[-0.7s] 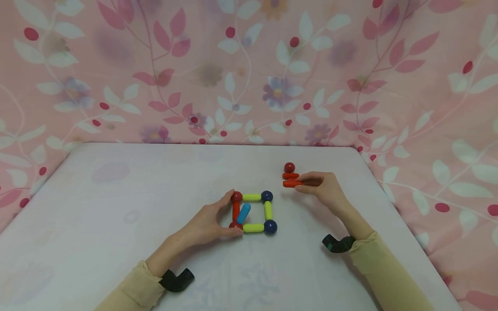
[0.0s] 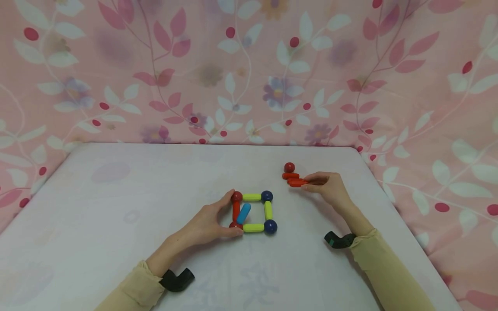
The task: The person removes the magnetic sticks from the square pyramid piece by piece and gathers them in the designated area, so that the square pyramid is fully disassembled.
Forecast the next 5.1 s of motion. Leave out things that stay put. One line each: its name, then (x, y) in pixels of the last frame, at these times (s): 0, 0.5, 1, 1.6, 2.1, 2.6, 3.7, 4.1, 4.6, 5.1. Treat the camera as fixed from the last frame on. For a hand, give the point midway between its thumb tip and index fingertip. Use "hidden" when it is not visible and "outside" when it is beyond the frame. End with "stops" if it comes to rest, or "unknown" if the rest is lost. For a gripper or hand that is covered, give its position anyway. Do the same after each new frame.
right hand: (302, 183) (302, 186) (301, 188) (302, 188) (303, 187) (273, 181) (242, 213) (244, 215) (246, 218) (247, 219)

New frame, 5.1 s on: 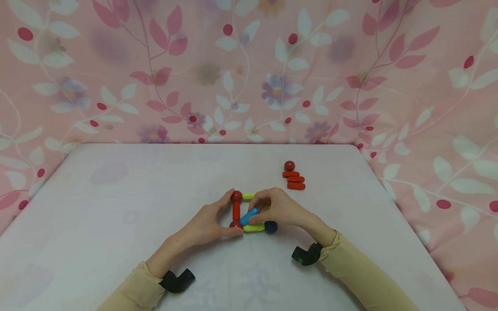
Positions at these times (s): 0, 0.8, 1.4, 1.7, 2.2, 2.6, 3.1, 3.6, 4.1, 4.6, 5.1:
light blue magnetic stick: (250, 216) (250, 217) (252, 214) (272, 185) (298, 179) (304, 185) (302, 194) (301, 194) (300, 192) stops
right hand: (247, 218) (249, 220) (252, 216) (271, 189) (298, 181) (304, 184) (304, 192) (304, 193) (306, 192) stops

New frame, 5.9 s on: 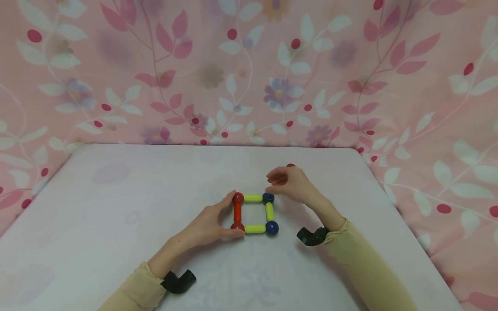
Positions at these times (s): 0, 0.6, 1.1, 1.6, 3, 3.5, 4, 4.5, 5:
dark blue ball: (268, 198) (268, 198) (268, 197) (268, 194) (263, 166) (257, 169) stops
right hand: (266, 185) (262, 199) (262, 198) (262, 196) (261, 166) (256, 168) (257, 168) (260, 168) (268, 191)

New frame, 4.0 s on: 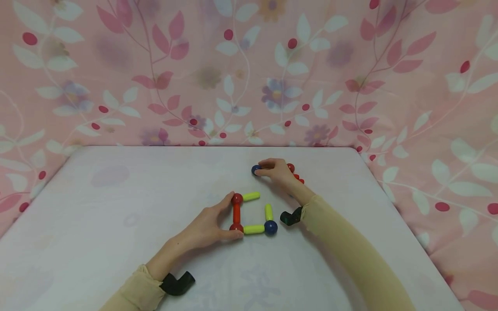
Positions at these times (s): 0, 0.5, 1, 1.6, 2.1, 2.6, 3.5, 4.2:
yellow-green magnetic stick: (268, 212) (268, 212) (268, 212) (269, 212) (271, 211) (273, 212) (277, 209) (296, 196)
right hand: (255, 168) (259, 168) (267, 191) (267, 210) (265, 214) (266, 216) (271, 213) (289, 197)

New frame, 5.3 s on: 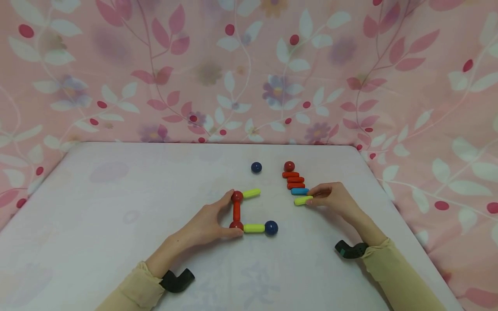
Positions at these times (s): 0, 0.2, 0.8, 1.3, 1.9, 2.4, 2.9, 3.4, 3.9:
dark blue ball: (271, 227) (271, 227) (271, 227) (271, 227) (271, 227) (271, 227) (270, 221) (270, 220) (273, 215)
right hand: (307, 199) (308, 199) (309, 198) (310, 194) (272, 204) (264, 230) (263, 224) (263, 224) (266, 217)

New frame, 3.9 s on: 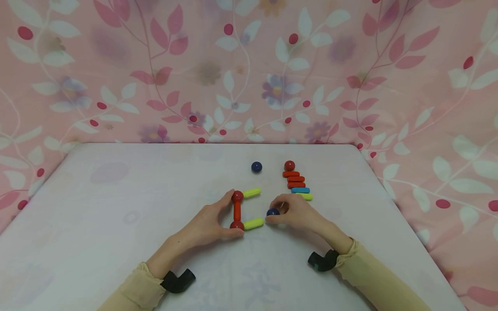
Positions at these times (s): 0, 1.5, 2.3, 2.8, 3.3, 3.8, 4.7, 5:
dark blue ball: (273, 215) (264, 176) stops
right hand: (267, 217) (262, 177) (259, 178) (263, 174) (254, 196) (251, 200) (245, 201) (245, 199)

